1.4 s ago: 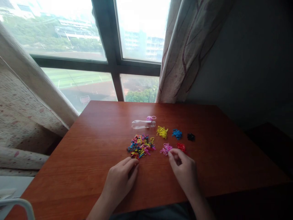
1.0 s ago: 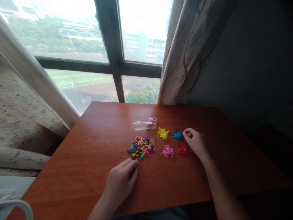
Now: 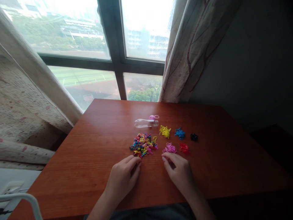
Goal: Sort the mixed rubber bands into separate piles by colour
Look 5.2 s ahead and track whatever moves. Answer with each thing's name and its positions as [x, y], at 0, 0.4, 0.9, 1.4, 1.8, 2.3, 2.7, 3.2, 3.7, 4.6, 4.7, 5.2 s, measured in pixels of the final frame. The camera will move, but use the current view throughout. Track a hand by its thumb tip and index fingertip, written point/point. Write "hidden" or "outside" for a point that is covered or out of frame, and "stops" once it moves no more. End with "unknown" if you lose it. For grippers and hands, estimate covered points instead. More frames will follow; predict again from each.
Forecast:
left hand: [139, 164]/[141, 164] [138, 162]/[141, 162] [139, 160]/[138, 162] [138, 160]/[139, 161] [133, 162]/[132, 157] [137, 162]/[138, 156] [135, 155]/[136, 152] [137, 159]/[138, 158] [137, 159]/[138, 158] [146, 154]/[145, 155] stops
right hand: [166, 158]/[161, 158] [160, 164]/[155, 164] stops

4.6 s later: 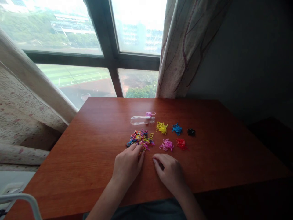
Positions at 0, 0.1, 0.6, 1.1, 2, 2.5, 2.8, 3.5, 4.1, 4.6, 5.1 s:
black rubber band: hidden hidden hidden hidden hidden hidden hidden hidden [141, 159] [163, 150] [195, 130]
left hand: [142, 152]/[142, 152] [142, 152]/[142, 153] [143, 152]/[143, 154] [146, 149]/[146, 149] [143, 139]/[143, 139] [135, 158]/[137, 158] stops
right hand: [157, 160]/[152, 160] [157, 160]/[152, 160] [157, 160]/[152, 160] [157, 160]/[152, 160] [157, 160]/[152, 160] [155, 160]/[150, 161] [146, 160]/[144, 160] [149, 158]/[145, 158] [144, 160]/[142, 161] [167, 152]/[164, 153] [198, 130]/[197, 131]

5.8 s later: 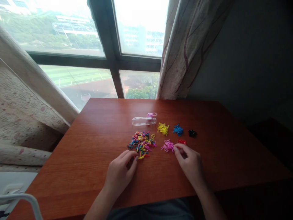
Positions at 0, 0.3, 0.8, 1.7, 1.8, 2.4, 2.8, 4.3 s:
left hand: [136, 159]/[139, 158] [138, 159]/[139, 157] [137, 158]/[137, 158] [135, 158]/[137, 154] [135, 158]/[136, 156] [136, 159]/[138, 157] [139, 155]/[140, 155] [132, 154]/[134, 153]
right hand: [176, 148]/[174, 149] [159, 159]/[155, 160] stops

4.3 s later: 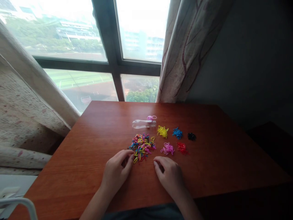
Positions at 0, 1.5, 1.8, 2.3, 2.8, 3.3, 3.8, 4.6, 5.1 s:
black rubber band: [135, 155] [132, 159] [133, 158] [147, 164] [184, 142] [193, 135] hidden hidden hidden
yellow rubber band: hidden [137, 162] [137, 162] [137, 162] [137, 162] [138, 161] [138, 161] [164, 130] hidden
left hand: [132, 157]/[134, 155] [128, 160]/[130, 161] [129, 161]/[130, 162] [141, 166]/[144, 166] [137, 166]/[137, 165] [136, 165]/[136, 165] [135, 164]/[136, 165] [161, 134]/[161, 135] [157, 134]/[157, 134]
right hand: [157, 163]/[153, 164] [153, 161]/[149, 162] [153, 162]/[149, 162] [151, 164]/[148, 165] [186, 145]/[185, 144] [194, 135]/[194, 134] [185, 144]/[183, 143] [156, 165]/[151, 165] [156, 165]/[151, 165]

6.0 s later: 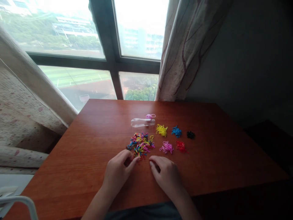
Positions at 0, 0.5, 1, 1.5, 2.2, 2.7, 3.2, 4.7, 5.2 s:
red rubber band: [143, 158] [142, 158] [160, 154] [185, 149] hidden hidden hidden hidden hidden
left hand: [136, 158]/[130, 165] [137, 157]/[131, 163] [136, 158]/[131, 164] [136, 158]/[136, 160] [133, 156]/[134, 156] [132, 159]/[134, 156] [132, 159]/[134, 153] [133, 158]/[135, 156] [133, 159]/[134, 159]
right hand: [153, 163]/[148, 162] [146, 159]/[145, 160] [162, 157]/[160, 159] [188, 149]/[188, 149] [158, 160]/[158, 169] [155, 160]/[151, 158] stops

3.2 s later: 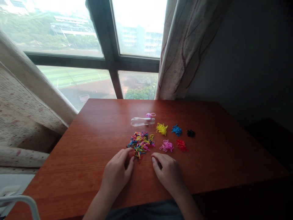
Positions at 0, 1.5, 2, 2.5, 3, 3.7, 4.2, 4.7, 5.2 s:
yellow rubber band: hidden hidden [136, 154] [140, 145] [162, 125] hidden hidden hidden hidden
left hand: [132, 158]/[134, 152] [133, 157]/[135, 155] [133, 158]/[134, 158] [139, 149]/[140, 150] [159, 128]/[159, 128] [133, 151]/[135, 151] [130, 157]/[132, 156] [131, 157]/[132, 157] [132, 160]/[136, 157]
right hand: [156, 158]/[151, 158] [156, 159]/[151, 157] [156, 159]/[151, 158] [156, 159]/[151, 158] [156, 159]/[151, 158] [158, 160]/[155, 161] [154, 160]/[152, 162] [144, 160]/[144, 159] [145, 160]/[143, 160]

